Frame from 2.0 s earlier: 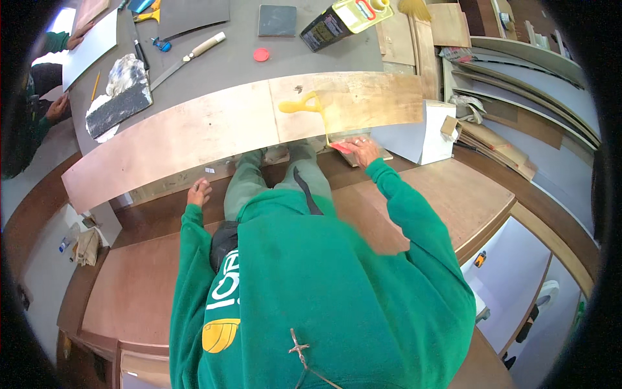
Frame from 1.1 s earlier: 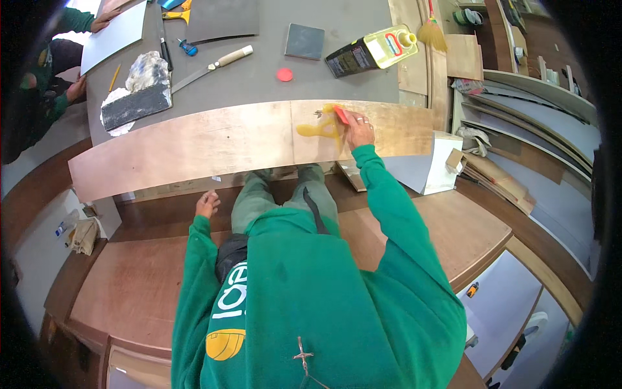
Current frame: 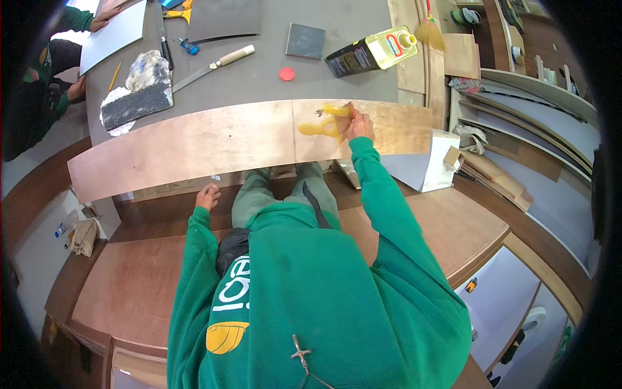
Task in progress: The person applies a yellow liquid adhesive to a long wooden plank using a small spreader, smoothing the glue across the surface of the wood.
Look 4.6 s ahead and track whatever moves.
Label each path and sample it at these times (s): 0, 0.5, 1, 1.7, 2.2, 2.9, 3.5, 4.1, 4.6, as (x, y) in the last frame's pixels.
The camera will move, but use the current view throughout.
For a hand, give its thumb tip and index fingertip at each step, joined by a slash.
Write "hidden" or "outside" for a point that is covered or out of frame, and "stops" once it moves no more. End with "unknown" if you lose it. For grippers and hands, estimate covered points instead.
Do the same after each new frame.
small red plastic glue spreader: (351, 111) (339, 106) (341, 110) (335, 134) (336, 149) (334, 117) (318, 107) (288, 110) (315, 129)
right hand: (354, 121)/(354, 110) (341, 114)/(341, 102) (348, 118)/(344, 106) (349, 137)/(338, 128) (350, 155)/(340, 146) (332, 129)/(336, 116) (322, 119)/(321, 104) (296, 122)/(293, 110) (329, 130)/(317, 124)

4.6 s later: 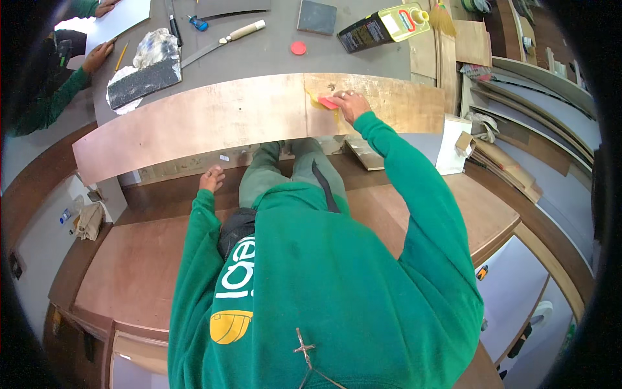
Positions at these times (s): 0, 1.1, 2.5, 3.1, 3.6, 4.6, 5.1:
small red plastic glue spreader: (328, 103) (310, 90) (322, 85) (287, 87) (319, 129) (293, 91) (301, 141)
left hand: (218, 167)/(219, 166) (203, 175)/(203, 172) (174, 137)/(148, 134) stops
right hand: (343, 105)/(330, 98) (321, 99)/(315, 88) (324, 93)/(324, 80) (299, 89)/(291, 82) (332, 132)/(320, 125) (306, 97)/(296, 89) (319, 144)/(302, 137)

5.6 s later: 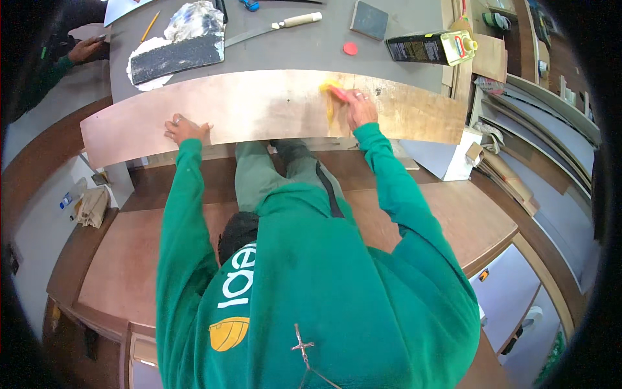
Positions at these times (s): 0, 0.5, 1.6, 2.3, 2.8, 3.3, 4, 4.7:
small red plastic glue spreader: (338, 94) (315, 79) (301, 77) (285, 84) (314, 96) (327, 137) (296, 87) (306, 116)
right hand: (349, 104)/(341, 93) (317, 93)/(319, 79) (310, 86)/(311, 75) (292, 96)/(291, 83) (330, 99)/(318, 91) (341, 144)/(330, 132) (311, 93)/(299, 84) (321, 125)/(310, 114)

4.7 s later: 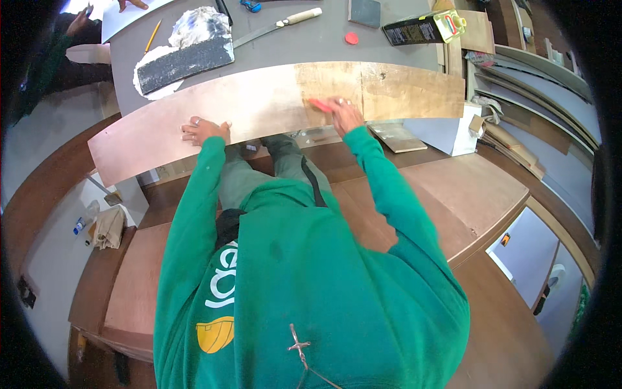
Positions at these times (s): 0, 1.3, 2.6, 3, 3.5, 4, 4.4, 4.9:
small red plastic glue spreader: (321, 105) (302, 81) (272, 89) (293, 108) (301, 110) (298, 92) (262, 68) (255, 70)
left hand: (228, 124)/(193, 120) (215, 139)/(199, 124) (203, 136)/(188, 124) stops
right hand: (336, 112)/(324, 102) (303, 91)/(305, 79) (289, 94)/(275, 85) (308, 110)/(295, 102) (314, 119)/(303, 107) (301, 106)/(304, 93) (256, 78)/(263, 72) (258, 80)/(263, 74)

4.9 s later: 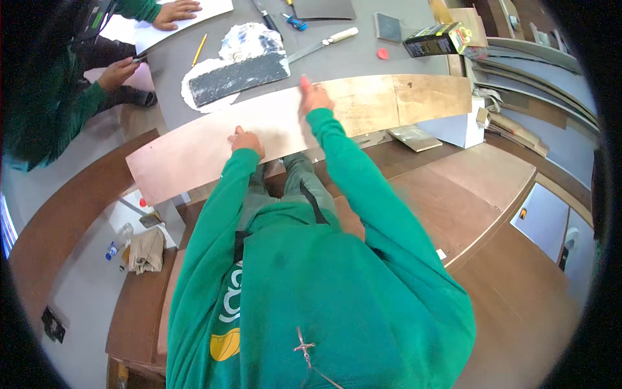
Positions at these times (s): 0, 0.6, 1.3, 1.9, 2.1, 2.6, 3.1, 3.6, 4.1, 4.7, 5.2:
small red plastic glue spreader: (304, 85) (307, 93) (300, 102) (336, 153) (315, 117) (298, 106) (323, 154) (298, 109) (270, 95) (263, 98) (256, 112)
left hand: (259, 148)/(248, 140) (255, 146)/(247, 142) (255, 145)/(245, 140) (255, 144)/(245, 139) (253, 151)/(245, 142) (219, 172)/(212, 159) stops
right hand: (308, 93)/(311, 87) (309, 106)/(311, 92) (313, 102)/(301, 96) (351, 154)/(337, 145) (327, 127)/(317, 113) (312, 109)/(300, 100) (337, 154)/(321, 148) (307, 120)/(302, 106) (274, 108)/(276, 98) (267, 111)/(268, 97) (268, 114)/(258, 106)

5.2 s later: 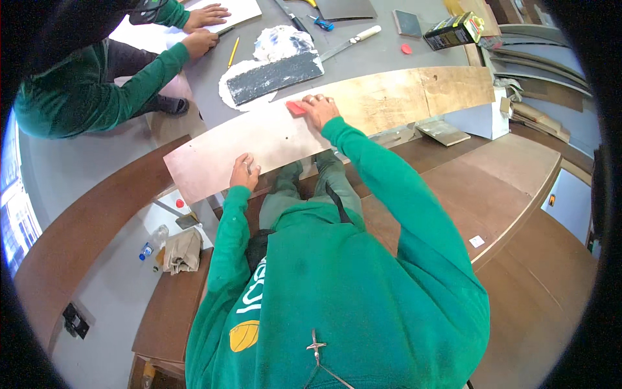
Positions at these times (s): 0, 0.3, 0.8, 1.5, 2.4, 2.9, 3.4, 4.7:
small red plastic glue spreader: (296, 108) (299, 113) (343, 159) (321, 105) (300, 102) (256, 132) (240, 117) (315, 150)
left hand: (257, 168)/(250, 159) (259, 168)/(252, 159) (258, 169)/(251, 158) (239, 196)/(233, 191) (200, 224)/(200, 221) (204, 221)/(204, 218) (198, 218)/(198, 215) (220, 218)/(221, 215)
right hand: (308, 110)/(298, 103) (313, 111)/(300, 107) (359, 155)/(343, 151) (331, 120)/(325, 107) (300, 111)/(304, 101) (266, 139)/(262, 127) (244, 126)/(247, 120) (324, 151)/(315, 147)

